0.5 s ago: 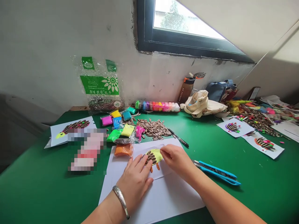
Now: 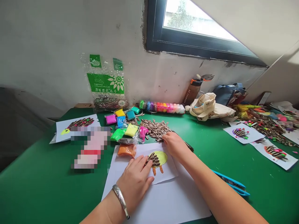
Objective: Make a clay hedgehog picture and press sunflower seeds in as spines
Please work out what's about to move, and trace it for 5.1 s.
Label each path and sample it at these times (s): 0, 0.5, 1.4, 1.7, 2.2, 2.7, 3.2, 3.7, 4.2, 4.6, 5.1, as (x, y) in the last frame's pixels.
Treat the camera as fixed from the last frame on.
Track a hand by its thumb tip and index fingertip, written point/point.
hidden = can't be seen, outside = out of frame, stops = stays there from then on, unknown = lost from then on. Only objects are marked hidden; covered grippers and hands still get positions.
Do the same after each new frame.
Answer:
striped sunflower seed: hidden (161, 142) (158, 150) (157, 151) (155, 153) (157, 153) (154, 153) (155, 154) hidden hidden hidden
left hand: (148, 175)/(153, 162) (149, 174)/(152, 162) (151, 172)/(154, 159) (153, 173)/(155, 158) (156, 171)/(156, 159) (154, 174)/(155, 159) (154, 174)/(155, 158) (148, 169)/(149, 158) (148, 170)/(151, 160) (147, 165)/(152, 160) (147, 160)/(151, 161)
right hand: (166, 140)/(165, 145) (167, 143)/(163, 144) (161, 150)/(159, 153) (161, 151)/(158, 154) (160, 152)/(158, 156) (162, 151)/(160, 154) (161, 161)/(161, 159) (162, 154)/(161, 162) (156, 158)/(156, 164) (155, 158)/(155, 163) (155, 157)/(154, 163)

